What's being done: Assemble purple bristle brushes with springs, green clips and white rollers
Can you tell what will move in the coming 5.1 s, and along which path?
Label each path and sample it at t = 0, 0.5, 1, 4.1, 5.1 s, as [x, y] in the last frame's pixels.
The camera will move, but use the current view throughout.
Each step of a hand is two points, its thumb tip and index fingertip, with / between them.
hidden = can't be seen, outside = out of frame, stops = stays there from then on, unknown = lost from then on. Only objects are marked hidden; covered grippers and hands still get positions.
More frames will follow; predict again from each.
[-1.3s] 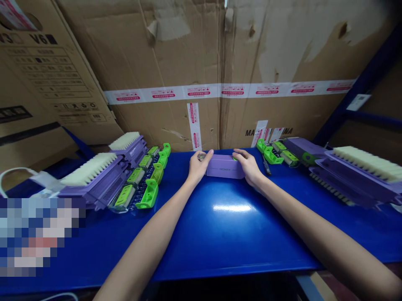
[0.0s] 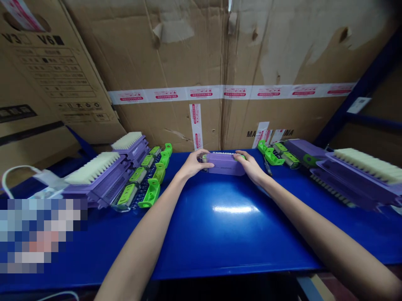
purple bristle brush: [224, 164] [219, 162] [221, 162] hidden [311, 139]
left hand: [214, 166]/[210, 154] [201, 165]/[205, 151] unknown
right hand: [234, 153]/[233, 151] [223, 171]/[227, 151] [223, 171]/[227, 150] unknown

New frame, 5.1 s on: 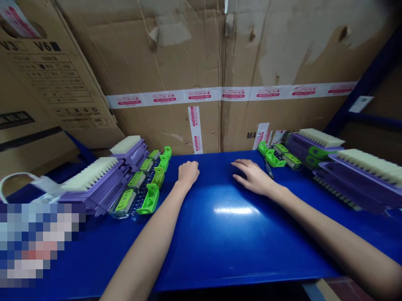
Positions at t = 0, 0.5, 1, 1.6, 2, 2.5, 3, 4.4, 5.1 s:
purple bristle brush: [367, 172] [367, 172] [286, 169] [225, 166] [237, 166] [242, 161] [251, 155] stops
green end cap: [274, 160] [274, 160] [274, 160] [274, 160] [274, 160] [274, 160] [274, 160] [271, 158] [223, 163]
left hand: [193, 168]/[195, 170] [192, 169]/[196, 170] [193, 169]/[195, 169] [194, 168]/[197, 166] [197, 166]/[200, 162] [197, 166]/[200, 163] [197, 165]/[200, 162] [197, 166]/[200, 163] [205, 165]/[208, 153]
right hand: [235, 174]/[231, 163] [325, 149]/[341, 134] unknown

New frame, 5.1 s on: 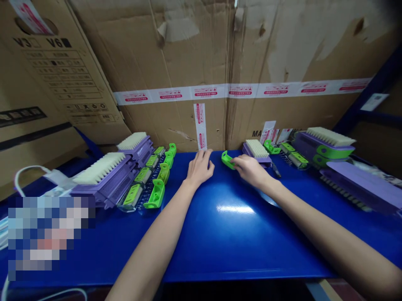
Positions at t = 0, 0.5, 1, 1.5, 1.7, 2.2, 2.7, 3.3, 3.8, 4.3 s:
purple bristle brush: [256, 152] [253, 152] [238, 154] [238, 153] [238, 153] [222, 159] [219, 159] [223, 159] [219, 164] [217, 163]
green end cap: [229, 161] [222, 165] [215, 151] [236, 154] [253, 142] [241, 154] [238, 163] [241, 162] [234, 165] [233, 162]
left hand: [210, 162]/[213, 151] [222, 170]/[217, 165] [216, 156]/[209, 156] [230, 165]/[229, 157] [230, 166]/[226, 153] [226, 171]/[219, 152] [214, 168]/[217, 152] [218, 167]/[219, 151] [226, 172]/[224, 150] [224, 166]/[224, 153]
right hand: [236, 164]/[232, 164] [245, 155]/[248, 149] [237, 157]/[240, 147] [236, 154]/[239, 147] [255, 139]/[255, 142] [243, 148]/[242, 154] [236, 155]/[240, 160] [236, 154]/[236, 156] [229, 162]/[231, 156] [231, 162]/[234, 151]

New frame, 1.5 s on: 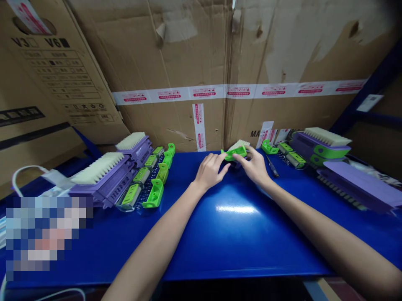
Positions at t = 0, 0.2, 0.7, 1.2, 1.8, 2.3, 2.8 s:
purple bristle brush: [237, 151] [237, 151] [220, 159] [217, 159] [221, 159] [217, 163] [215, 163]
green end cap: [234, 154] [251, 142] [239, 154] [237, 162] [239, 162] [232, 165] [231, 162]
left hand: [228, 164]/[227, 157] [228, 166]/[224, 153] [225, 171]/[218, 152] [213, 168]/[215, 152] [217, 167]/[218, 150] [224, 172]/[222, 150] [223, 166]/[222, 153]
right hand: [234, 154]/[237, 147] [253, 139]/[253, 142] [241, 147]/[241, 154] [234, 154]/[239, 159] [235, 154]/[235, 156] [227, 162]/[230, 155] [229, 162]/[232, 151]

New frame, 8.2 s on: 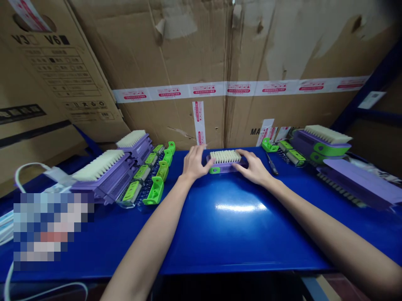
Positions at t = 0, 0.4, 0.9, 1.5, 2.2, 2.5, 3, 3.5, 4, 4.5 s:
purple bristle brush: [225, 161] [221, 158] [216, 157] stops
green end cap: [269, 146] [269, 146] [269, 146] [269, 146] [241, 155] stops
left hand: [214, 159]/[208, 147] [218, 166]/[218, 151] [219, 165]/[217, 149] stops
right hand: [234, 162]/[234, 151] [232, 165]/[231, 148] [264, 150]/[261, 146] [276, 153]/[270, 146] [249, 158]/[241, 153] [245, 159]/[242, 149] [291, 152]/[292, 150] [291, 155]/[292, 154] [252, 154]/[253, 150] [243, 163]/[242, 163]

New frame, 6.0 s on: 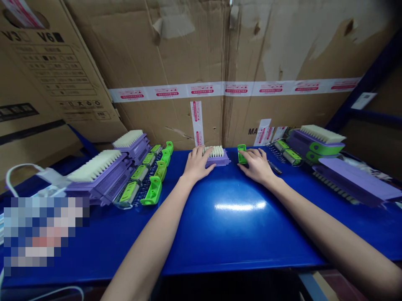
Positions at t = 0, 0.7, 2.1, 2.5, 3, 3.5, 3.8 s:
purple bristle brush: [213, 156] [207, 152] [202, 150] stops
small flat green clip: [293, 155] hidden hidden hidden [227, 167] [221, 166] [221, 167]
left hand: [214, 164]/[212, 148] [208, 160]/[199, 145] [198, 158]/[190, 146] [198, 159]/[191, 146] [225, 169]/[225, 164] [219, 168]/[217, 165] [219, 168]/[217, 165]
right hand: [240, 163]/[239, 152] [277, 146]/[278, 143] [291, 150]/[291, 148] [283, 145]/[282, 141] [230, 166]/[226, 166] [276, 153]/[277, 149] [277, 156]/[277, 151]

